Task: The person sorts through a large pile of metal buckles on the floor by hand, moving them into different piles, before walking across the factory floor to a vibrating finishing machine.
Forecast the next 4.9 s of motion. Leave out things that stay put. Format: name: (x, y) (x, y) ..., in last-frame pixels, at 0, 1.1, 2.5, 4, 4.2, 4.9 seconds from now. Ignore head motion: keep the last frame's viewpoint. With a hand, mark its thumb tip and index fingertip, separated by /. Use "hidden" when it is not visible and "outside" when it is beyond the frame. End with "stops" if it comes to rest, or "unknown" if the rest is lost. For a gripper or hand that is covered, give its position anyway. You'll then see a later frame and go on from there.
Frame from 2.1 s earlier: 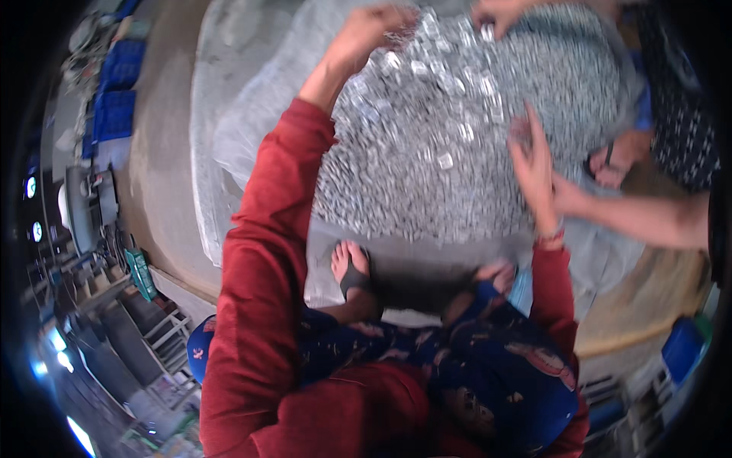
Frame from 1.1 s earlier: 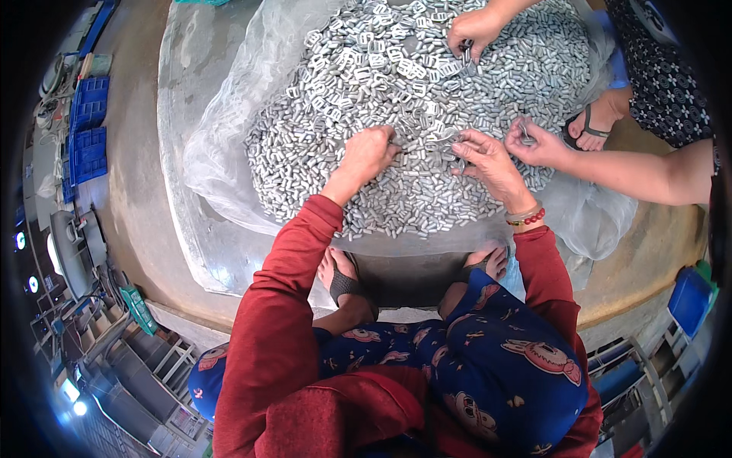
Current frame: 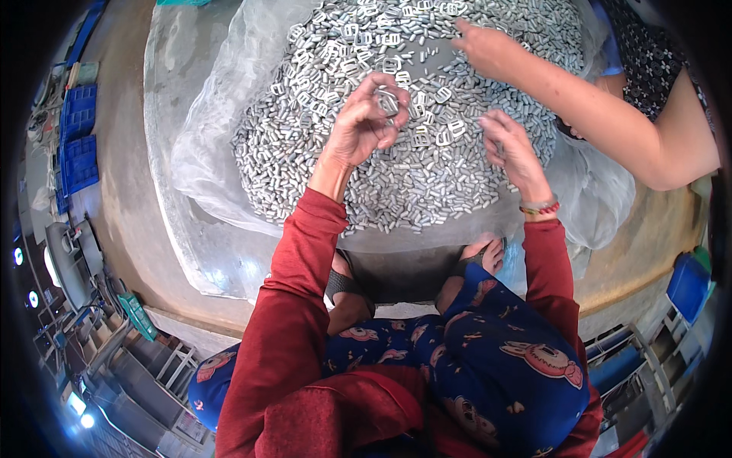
handful of metal buckles: (499, 144) (479, 137) (480, 140) (472, 167) (483, 177) (501, 169)
handful of metal buckles: (387, 103) (406, 100) (445, 130) hidden hidden (448, 148)
left hand: (383, 106)/(392, 86) (415, 107)/(401, 99) (460, 140)/(462, 123) (463, 173)/(461, 147) (472, 183)/(473, 163) (461, 144)/(471, 141)
right hand: (483, 120)/(482, 126) (474, 131)/(469, 122) (483, 128)/(476, 131) (474, 146)/(466, 150) (487, 154)/(484, 155) (494, 144)/(490, 152)

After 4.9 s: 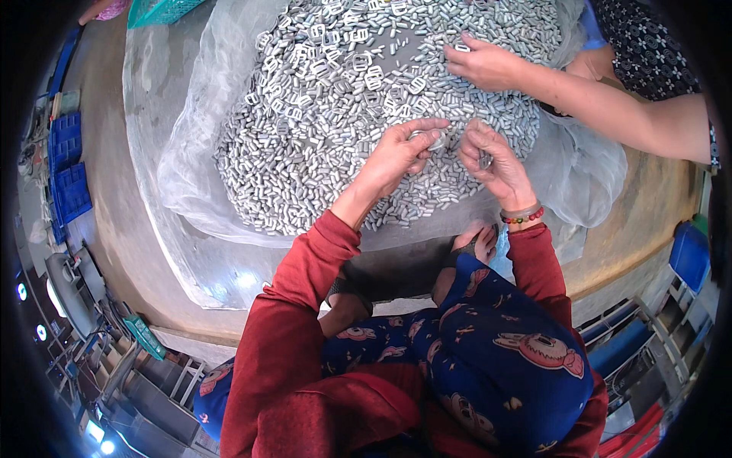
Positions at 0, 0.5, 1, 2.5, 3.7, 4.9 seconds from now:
handful of metal buckles: (482, 156) (460, 148) (471, 150) (520, 152) (462, 108) (465, 141)
handful of metal buckles: (426, 140) (432, 139) (440, 149) (400, 121) (354, 99) (391, 110)
left hand: (438, 134)/(448, 130) (438, 142)/(435, 134) (459, 150)/(450, 146) (416, 131)/(403, 111) (370, 101)/(366, 95) (405, 112)/(403, 105)
right hand: (472, 130)/(469, 139) (459, 141)/(455, 134) (467, 143)/(468, 150) (521, 121)/(513, 127) (448, 100)/(441, 96) (446, 139)/(441, 138)

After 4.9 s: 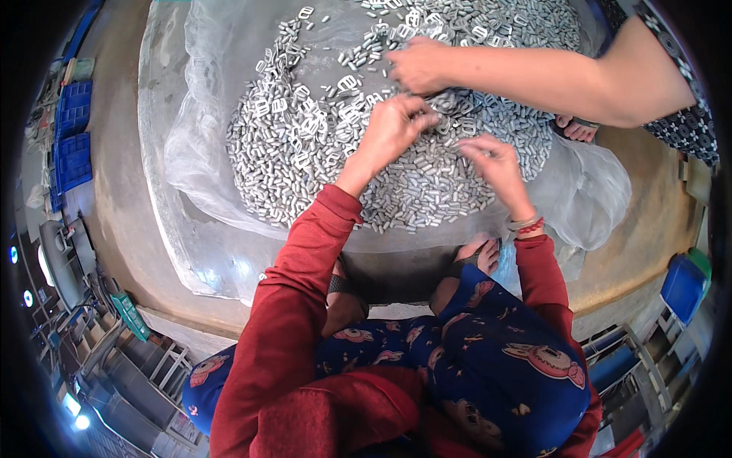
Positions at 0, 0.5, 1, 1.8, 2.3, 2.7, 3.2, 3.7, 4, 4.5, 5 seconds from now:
handful of metal buckles: (483, 153) (515, 142) (474, 150) (489, 136) (473, 139) (488, 125) (523, 147) (455, 123) (473, 153) (440, 121) (483, 136)
handful of metal buckles: (416, 114) (410, 116) (393, 104) (427, 111) (421, 124) (398, 107) (409, 97) (396, 108) (377, 125) (372, 113) (387, 102)
left hand: (430, 118)/(429, 111) (436, 129)/(439, 121) (398, 85)/(404, 93) (437, 118)/(430, 105) (430, 140)/(432, 126) (418, 111)/(404, 111) (437, 87)/(437, 81) (419, 120)/(411, 113) (398, 101)/(399, 104) (389, 99)/(389, 94) (410, 103)/(395, 97)
right hand: (465, 150)/(460, 148) (501, 138)/(495, 120) (456, 148)/(453, 131) (471, 136)/(471, 134) (457, 148)/(464, 141) (477, 114)/(476, 124) (535, 131)/(515, 102) (448, 122)/(449, 110) (457, 146)/(452, 147) (432, 125)/(434, 104) (475, 116)/(474, 117)

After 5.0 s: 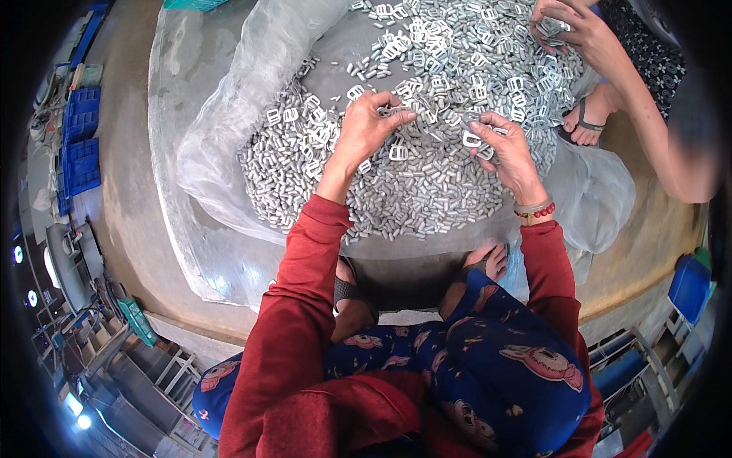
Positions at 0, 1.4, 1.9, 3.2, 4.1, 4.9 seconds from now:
handful of metal buckles: hidden hidden hidden hidden (403, 132) (420, 151)
left hand: (411, 112)/(397, 106) (300, 139)/(308, 115) (350, 158)/(359, 141) (292, 86)/(284, 64) (323, 128)/(331, 124) (305, 104)/(318, 123)
right hand: (474, 123)/(474, 124) (501, 150)/(443, 90) (403, 153)/(402, 122) (326, 149)/(327, 122) (394, 147)/(397, 131) (410, 132)/(409, 130)

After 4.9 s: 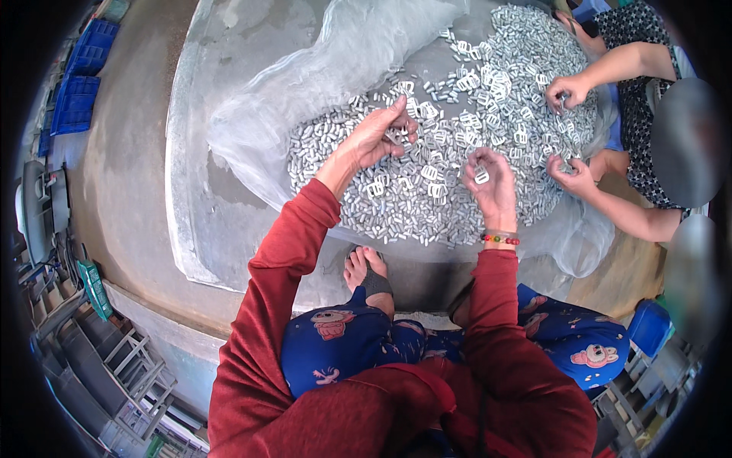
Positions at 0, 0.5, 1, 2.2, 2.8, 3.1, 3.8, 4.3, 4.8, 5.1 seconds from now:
handful of metal buckles: (482, 175) (479, 165) (475, 154) (462, 162) (432, 123) (446, 171) (475, 174) (434, 188) (436, 171) (425, 161)
handful of metal buckles: (398, 134) hidden hidden (400, 135) (375, 121) (360, 123) (389, 144) (389, 142) (372, 187) (361, 146)
left hand: (406, 106)/(409, 126) (419, 150)/(412, 136) (409, 131)/(408, 125) (410, 145)/(401, 140) (389, 119)/(376, 125) (380, 102)/(384, 105) (398, 158)/(406, 135) (403, 138)/(395, 135) (376, 193)/(370, 177) (376, 135)/(374, 142)
right hand: (479, 158)/(475, 156) (459, 168)/(460, 161) (476, 135)/(473, 130) (461, 151)/(462, 144) (424, 130)/(434, 128) (439, 161)/(434, 151) (479, 164)/(473, 157) (428, 189)/(436, 185) (427, 159)/(430, 160) (419, 165)/(422, 156)

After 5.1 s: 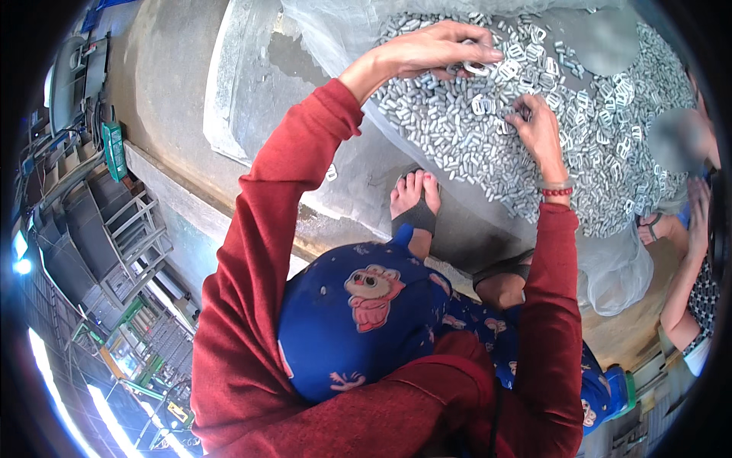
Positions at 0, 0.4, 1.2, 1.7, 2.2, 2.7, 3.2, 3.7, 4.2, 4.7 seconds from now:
handful of metal buckles: (522, 112) (577, 141) (579, 131) (522, 148) (571, 145) (542, 133) (556, 141) (533, 117) (552, 118) (565, 146)
handful of metal buckles: (471, 64) (480, 99) (452, 65) (472, 98) (476, 80) (509, 91) (493, 71) (488, 71) (445, 25) (494, 93)
left hand: (496, 60)/(486, 67) (476, 106)/(488, 90) (477, 40)/(468, 57) (468, 101)/(470, 88) (469, 83)/(466, 69) (520, 112)/(541, 102) (519, 93)/(509, 85) (513, 83)/(498, 82) (461, 7)/(464, 12) (505, 111)/(514, 96)
right hand: (514, 114)/(520, 106) (583, 136)/(579, 112) (577, 132)/(581, 119) (517, 154)/(528, 142) (573, 134)/(567, 112) (551, 123)/(545, 118) (577, 125)/(567, 131) (524, 100)/(523, 95) (553, 109)/(550, 100) (564, 137)/(567, 128)

